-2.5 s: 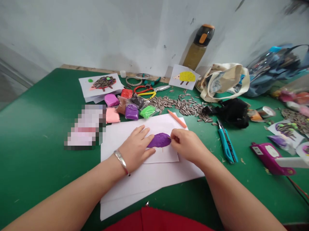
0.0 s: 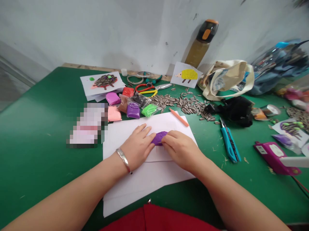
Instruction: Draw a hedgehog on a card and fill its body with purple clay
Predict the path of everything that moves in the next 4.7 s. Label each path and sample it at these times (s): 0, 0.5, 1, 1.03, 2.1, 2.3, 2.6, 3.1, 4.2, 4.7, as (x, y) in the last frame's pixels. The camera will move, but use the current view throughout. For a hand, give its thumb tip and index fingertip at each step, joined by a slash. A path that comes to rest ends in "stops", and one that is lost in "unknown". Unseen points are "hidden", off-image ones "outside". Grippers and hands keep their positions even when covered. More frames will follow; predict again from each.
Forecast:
dark striped sunflower seed: hidden hidden hidden hidden (169, 140) (165, 143) (163, 145) (163, 147) (160, 142) (158, 142)
left hand: (153, 142)/(157, 135) (154, 143)/(156, 135) (154, 143)/(156, 135) (154, 143)/(156, 135) (156, 146)/(158, 137) (157, 150)/(159, 144) (156, 154)/(160, 145) (156, 155)/(161, 145) (149, 147)/(154, 142) (148, 147)/(150, 138)
right hand: (166, 143)/(163, 147) (166, 144)/(165, 149) (168, 139)/(165, 143) (168, 139)/(166, 143) (173, 142)/(170, 142) (172, 145)/(167, 144) (171, 151)/(164, 150) (170, 154)/(161, 154) (166, 143)/(160, 144) (164, 142)/(158, 143)

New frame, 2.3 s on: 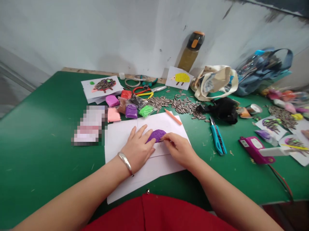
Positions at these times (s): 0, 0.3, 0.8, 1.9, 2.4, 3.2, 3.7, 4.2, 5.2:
dark striped sunflower seed: (161, 139) (159, 141) (159, 143) (156, 139) (154, 138) (156, 138) (157, 138) (156, 138) hidden
left hand: (153, 147)/(155, 141) (153, 150)/(156, 142) (153, 151)/(157, 142) (146, 143)/(151, 139) (146, 144)/(148, 136) (149, 145)/(150, 134) (151, 145)/(151, 134) (151, 145)/(151, 133) (149, 144)/(148, 132)
right hand: (166, 141)/(162, 141) (165, 146)/(160, 146) (165, 149)/(157, 149) (161, 140)/(156, 140) (159, 139)/(155, 140) (162, 138)/(157, 141) (162, 138)/(156, 141) (161, 138)/(156, 140) (154, 130)/(152, 135)

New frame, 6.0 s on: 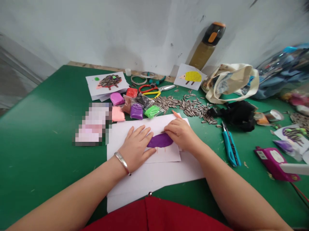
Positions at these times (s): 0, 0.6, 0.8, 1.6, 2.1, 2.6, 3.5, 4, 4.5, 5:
dark striped sunflower seed: hidden hidden hidden (162, 141) (163, 140) (163, 141) (164, 143) (157, 145) (159, 144) (160, 145)
left hand: (154, 148)/(154, 134) (154, 148)/(154, 134) (154, 148)/(153, 134) (154, 148)/(154, 135) (154, 148)/(153, 135) (155, 149)/(159, 143) (153, 147)/(153, 138) stops
right hand: (167, 129)/(165, 134) (171, 131)/(169, 137) (172, 131)/(170, 137) (168, 141)/(162, 142) (170, 140)/(164, 140) (172, 145)/(164, 144) (169, 143)/(166, 147) (161, 147)/(160, 151) (164, 145)/(163, 148) (165, 145)/(163, 150)

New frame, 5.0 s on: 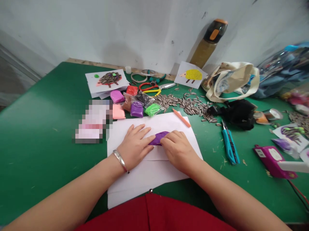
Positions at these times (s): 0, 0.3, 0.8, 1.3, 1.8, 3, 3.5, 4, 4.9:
dark striped sunflower seed: (160, 142) hidden hidden hidden hidden hidden (161, 129) (162, 131) (164, 130)
right hand: (165, 143)/(163, 148) (164, 144)/(163, 149) (159, 133)/(157, 136) (158, 133)/(158, 136) (156, 134)/(155, 137) (155, 135)/(155, 137) (165, 127)/(162, 130) (167, 129)/(163, 133) (169, 129)/(166, 134)

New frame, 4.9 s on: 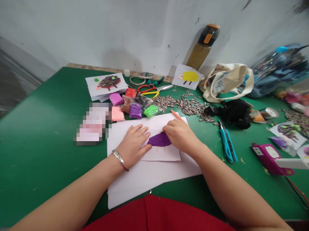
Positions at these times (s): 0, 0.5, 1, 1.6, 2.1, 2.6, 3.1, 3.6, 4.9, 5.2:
dark striped sunflower seed: (163, 131) (161, 131) (169, 132) (172, 137) stops
left hand: (150, 144)/(151, 135) (150, 144)/(151, 134) (152, 147)/(155, 137) (162, 155)/(163, 139) (164, 154)/(165, 139) stops
right hand: (168, 129)/(165, 135) (168, 130)/(165, 135) (175, 132)/(170, 136) (177, 134)/(174, 138) (175, 134)/(172, 138) (178, 135)/(173, 138) (179, 136)/(175, 140) (179, 135)/(176, 140) (180, 135)/(176, 140) (178, 135)/(174, 138)

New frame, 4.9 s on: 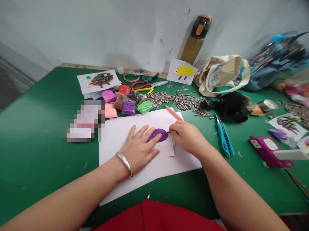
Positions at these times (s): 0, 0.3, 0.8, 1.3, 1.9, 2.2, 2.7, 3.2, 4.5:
dark striped sunflower seed: (168, 132) (166, 132) (165, 132) (165, 129) (162, 130) (161, 130) (158, 133) (158, 129) (158, 129)
left hand: (158, 149)/(161, 136) (158, 149)/(161, 136) (158, 149)/(160, 136) (157, 149)/(159, 136) (156, 150)/(158, 135) (154, 152)/(155, 137) (152, 144)/(152, 135) (151, 143)/(152, 135) (148, 144)/(152, 135)
right hand: (174, 130)/(171, 135) (172, 130)/(168, 134) (170, 131)/(166, 134) (168, 128)/(165, 131) (165, 129)/(162, 132) (164, 130)/(161, 133) (162, 132)/(159, 135) (161, 129)/(157, 132) (163, 128)/(157, 129)

